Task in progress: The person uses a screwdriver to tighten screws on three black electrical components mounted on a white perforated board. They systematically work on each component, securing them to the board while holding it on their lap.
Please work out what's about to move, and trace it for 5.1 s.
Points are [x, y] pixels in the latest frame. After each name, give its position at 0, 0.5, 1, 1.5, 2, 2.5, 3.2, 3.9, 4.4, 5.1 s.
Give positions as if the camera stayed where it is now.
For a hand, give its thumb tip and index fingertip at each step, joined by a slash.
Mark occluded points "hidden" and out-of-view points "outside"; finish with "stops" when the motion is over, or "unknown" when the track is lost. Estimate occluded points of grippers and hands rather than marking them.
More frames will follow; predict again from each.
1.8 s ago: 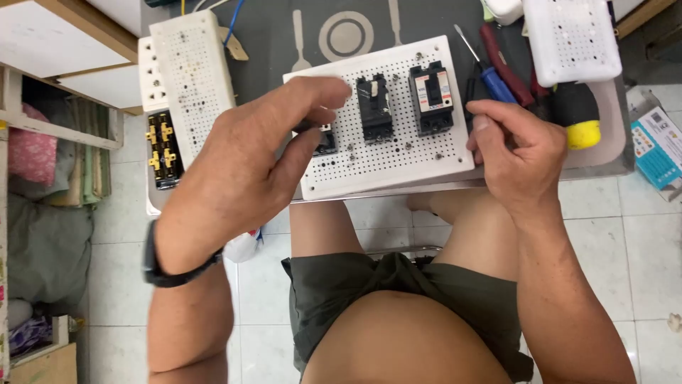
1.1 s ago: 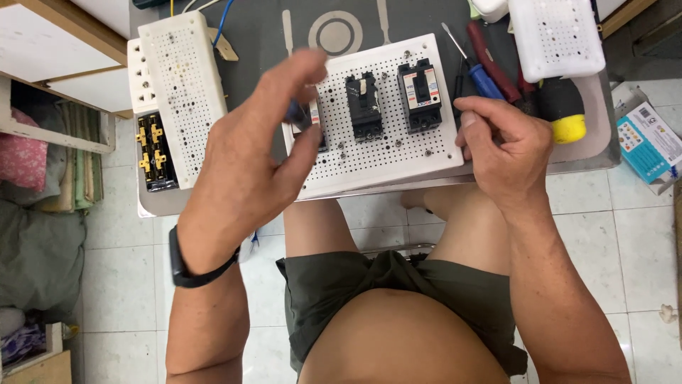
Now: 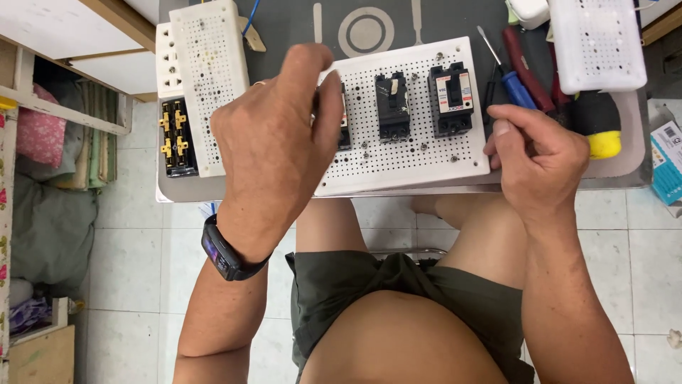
blue-handled screwdriver with dark shaft: hidden hidden hidden [330, 112] [325, 100] [317, 99] [312, 103] [326, 104] [316, 108] [315, 107]
left hand: [325, 73]/[323, 72] [320, 95]/[338, 76] [330, 114]/[367, 73] [334, 123]/[356, 56] [342, 103]/[341, 46] [357, 95]/[328, 31] [354, 78]/[306, 72] [364, 87]/[330, 71] [332, 102]/[338, 61] [359, 95]/[324, 78]

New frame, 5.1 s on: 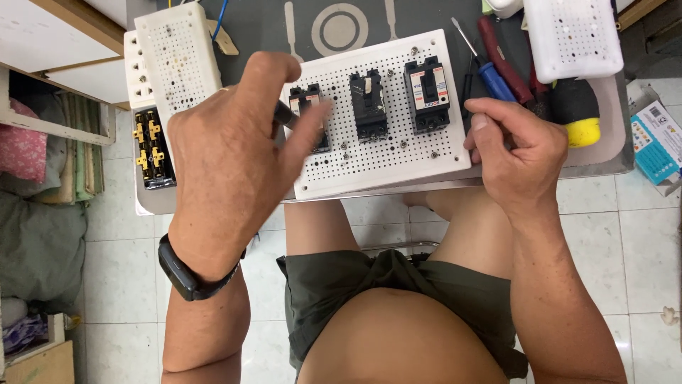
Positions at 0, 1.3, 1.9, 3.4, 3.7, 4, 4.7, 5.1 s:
blue-handled screwdriver with dark shaft: [285, 114] [288, 125] [291, 113] [268, 108] [276, 105] [279, 109] [275, 108] [290, 121]
left hand: [330, 99]/[290, 84] [311, 122]/[311, 75] [320, 116]/[308, 42] [286, 80]/[287, 69] [320, 90]/[283, 71] [326, 100]/[291, 73] [309, 96]/[288, 66] [303, 121]/[330, 87]

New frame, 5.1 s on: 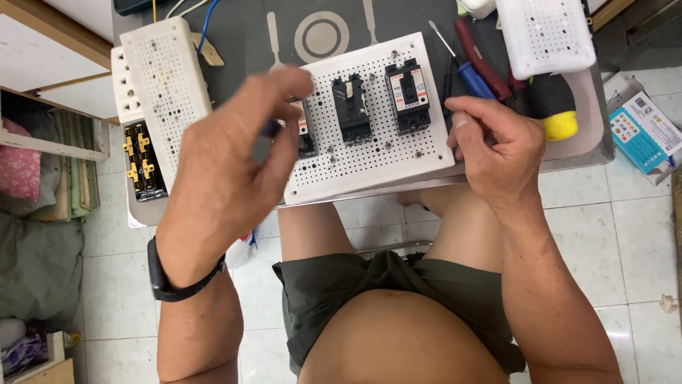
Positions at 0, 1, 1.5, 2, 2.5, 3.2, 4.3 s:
blue-handled screwdriver with dark shaft: [272, 127] [259, 117] [254, 120] [265, 119] [272, 125] [258, 114] [250, 111]
left hand: [285, 127]/[308, 92] [289, 108]/[271, 77] [273, 110]/[278, 80] [295, 120]/[277, 50] [287, 142]/[295, 61] [297, 105]/[268, 52] [275, 93]/[268, 66]

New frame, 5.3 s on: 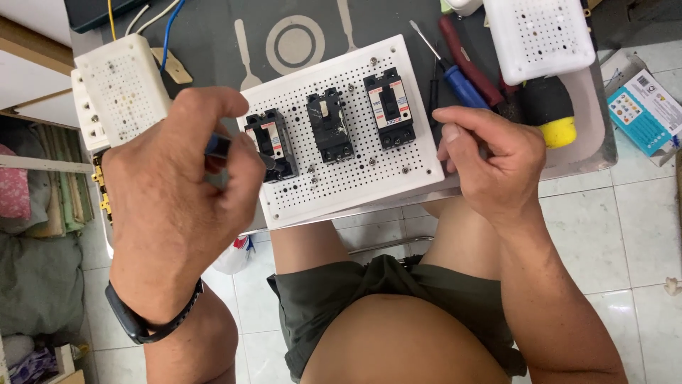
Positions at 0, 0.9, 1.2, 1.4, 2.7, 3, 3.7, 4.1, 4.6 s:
blue-handled screwdriver with dark shaft: [222, 147] [214, 150] [240, 173] [236, 171] [221, 139] [218, 140] [214, 146] [212, 150] [217, 156]
left hand: [226, 140]/[243, 115] [230, 136]/[231, 112] [246, 174]/[278, 132] [268, 157]/[271, 110] [236, 140]/[237, 97] [235, 113]/[232, 104] [234, 120]/[233, 104] [230, 122]/[223, 111] [227, 144]/[238, 120]

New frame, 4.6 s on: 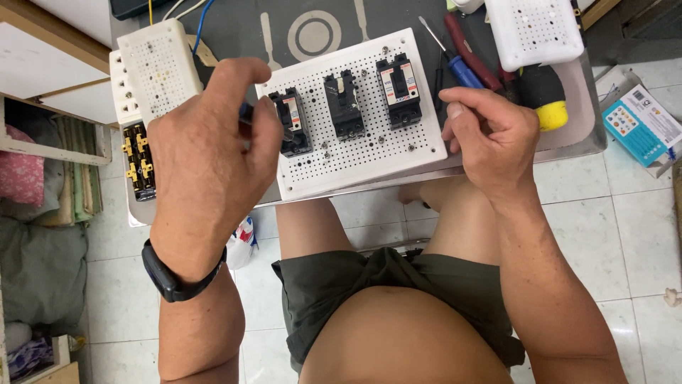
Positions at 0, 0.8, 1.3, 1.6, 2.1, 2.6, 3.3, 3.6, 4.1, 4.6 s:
blue-handled screwdriver with dark shaft: [246, 113] [255, 117] [237, 115] [243, 110] [241, 109] [251, 113] [261, 107] [229, 116] [230, 121] [261, 108]
left hand: [255, 103]/[266, 81] [296, 116]/[260, 55] [262, 90]/[239, 78] [289, 100]/[247, 75] [263, 91]/[257, 76] [257, 102]/[267, 81] [300, 112]/[270, 57] [247, 116]/[251, 82] [248, 125]/[246, 93] [275, 104]/[277, 79]

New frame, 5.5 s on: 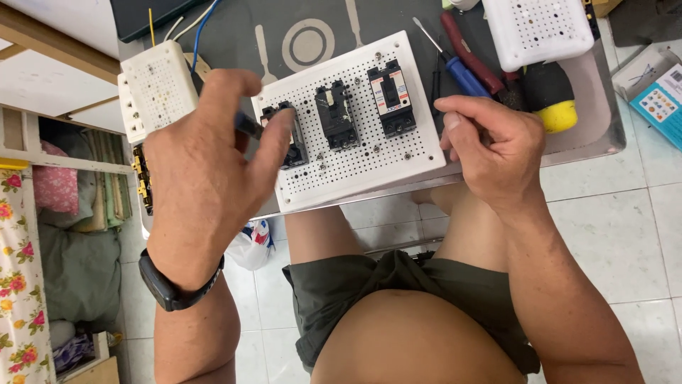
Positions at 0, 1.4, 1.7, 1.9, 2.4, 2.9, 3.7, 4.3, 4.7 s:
blue-handled screwdriver with dark shaft: [248, 125] [247, 134] [243, 139] [238, 139] [249, 156] [264, 159] [264, 148] [280, 152] [268, 127]
left hand: [289, 115]/[256, 94] [260, 141]/[258, 113] [257, 145]/[248, 109] [257, 146]/[247, 110] [271, 159]/[261, 127] [281, 163]/[278, 131] [278, 148]/[273, 120] [283, 163]/[299, 129] [297, 108]/[261, 96]

